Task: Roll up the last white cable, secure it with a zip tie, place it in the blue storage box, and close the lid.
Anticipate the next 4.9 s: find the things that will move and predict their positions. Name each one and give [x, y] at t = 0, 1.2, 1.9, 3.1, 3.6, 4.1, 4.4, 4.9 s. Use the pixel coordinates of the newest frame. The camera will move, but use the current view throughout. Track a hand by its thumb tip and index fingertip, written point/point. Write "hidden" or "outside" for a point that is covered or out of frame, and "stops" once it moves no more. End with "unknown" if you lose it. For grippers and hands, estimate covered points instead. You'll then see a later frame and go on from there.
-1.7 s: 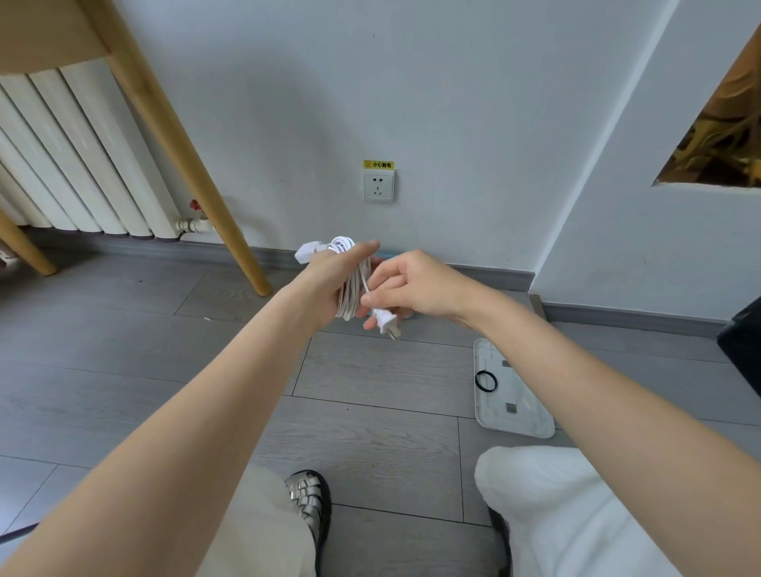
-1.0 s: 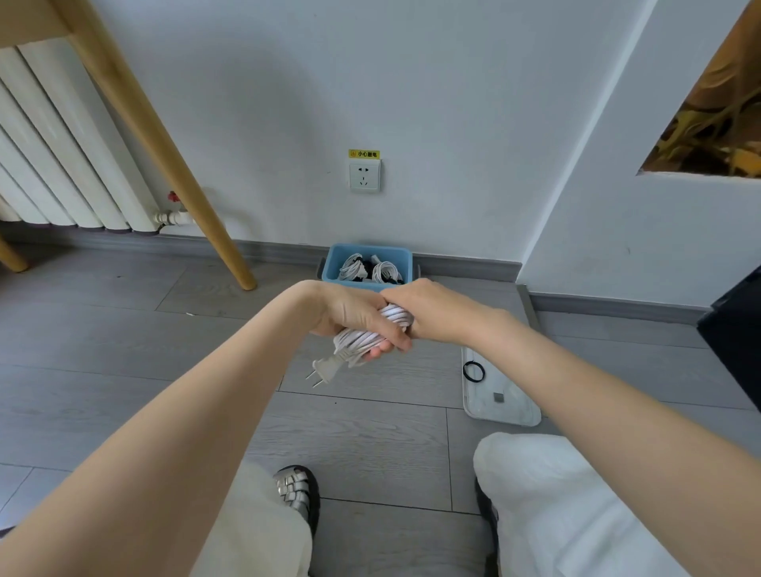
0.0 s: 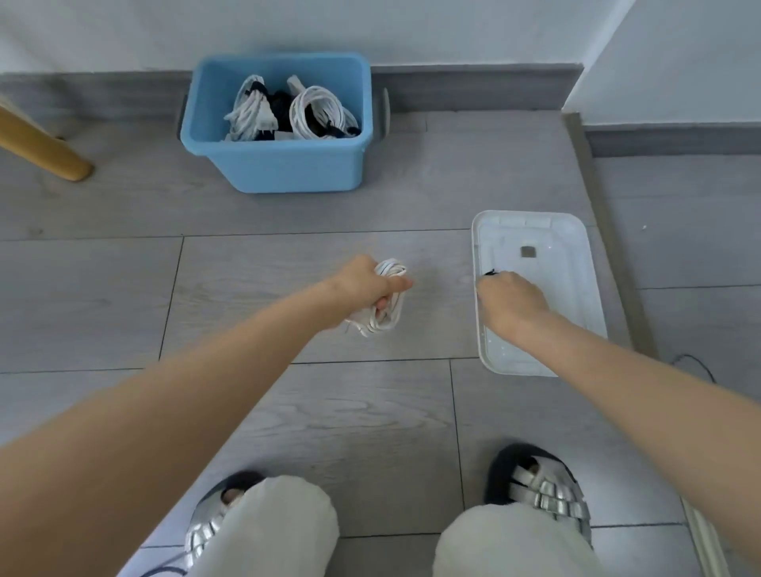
coiled white power cable: [380, 297] [360, 334] [363, 338] [364, 370] [356, 362] [370, 374] [380, 365] [379, 339]
black cable tie strap: [490, 274] [370, 318] [359, 335] [386, 337] [382, 333] [394, 334] [403, 334] [389, 307]
left hand: [411, 283]/[387, 296] [358, 296]/[371, 319] [371, 306]/[387, 317] [390, 333]/[386, 354] [377, 329]/[380, 332] [389, 339]/[390, 344] [397, 341]/[390, 333] [387, 315]/[387, 317]
right hand: [503, 305]/[490, 310] [379, 316]/[373, 309] [363, 330]/[362, 295] [377, 355]/[378, 334] [387, 333]/[382, 326] [387, 321]/[387, 321] [399, 326]/[397, 327] [393, 312]/[391, 303]

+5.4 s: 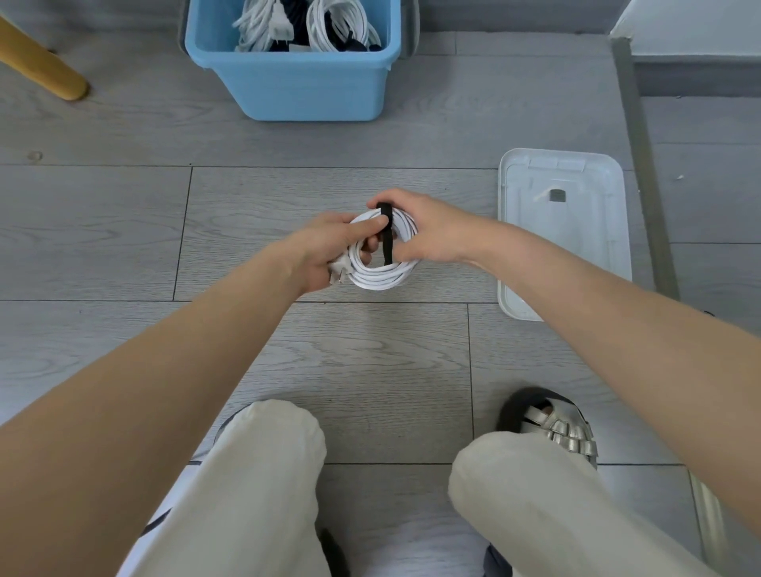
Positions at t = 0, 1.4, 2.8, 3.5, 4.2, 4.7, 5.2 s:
coiled white power cable: [380, 250] [385, 229] outside outside hidden hidden hidden
black cable tie strap: [386, 228] [393, 195] [364, 5] [364, 5] hidden hidden hidden
white box lid with grey handle: [564, 232] [564, 232] [564, 232] [566, 226] outside [320, 16] [307, 17]
blue storage box: [297, 42] [297, 42] outside [315, 3] stops
left hand: [385, 224]/[384, 234] [383, 201]/[381, 200] [320, 98]/[342, 59] [455, 169]/[467, 166] outside [323, 85]/[322, 54] [335, 78]/[341, 19]
right hand: [384, 254]/[366, 207] [378, 170]/[381, 185] [376, 66]/[365, 73] [497, 243]/[502, 245] outside [369, 54]/[352, 59] [347, 65]/[346, 37]

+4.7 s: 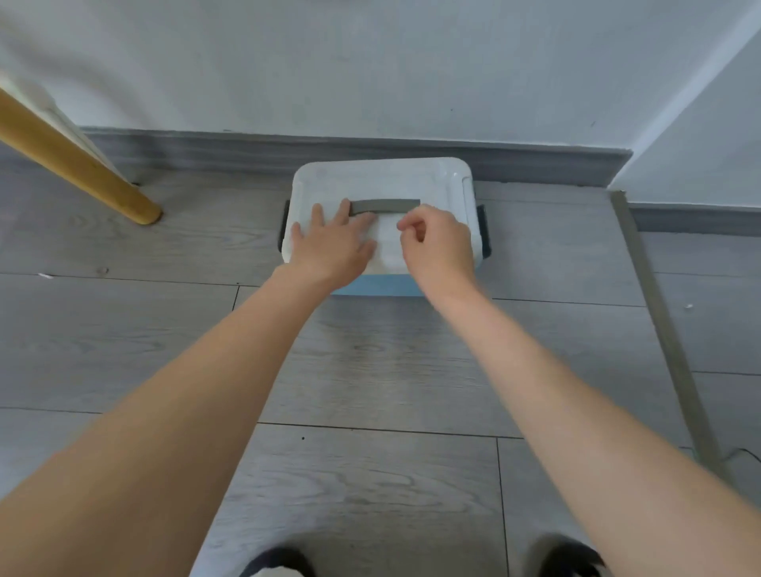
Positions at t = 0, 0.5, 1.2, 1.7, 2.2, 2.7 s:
white box lid with grey handle: [383, 215] [368, 206] [384, 214] stops
left hand: [369, 238]/[369, 211] [380, 232]/[387, 187] [398, 244]/[416, 204] [317, 228]/[292, 252] [309, 226]/[281, 220] [328, 252]/[319, 255]
right hand: [413, 225]/[397, 225] [391, 223]/[389, 198] [458, 224]/[465, 233] [459, 233]/[462, 192] [457, 242]/[455, 192] [440, 251]/[443, 260]

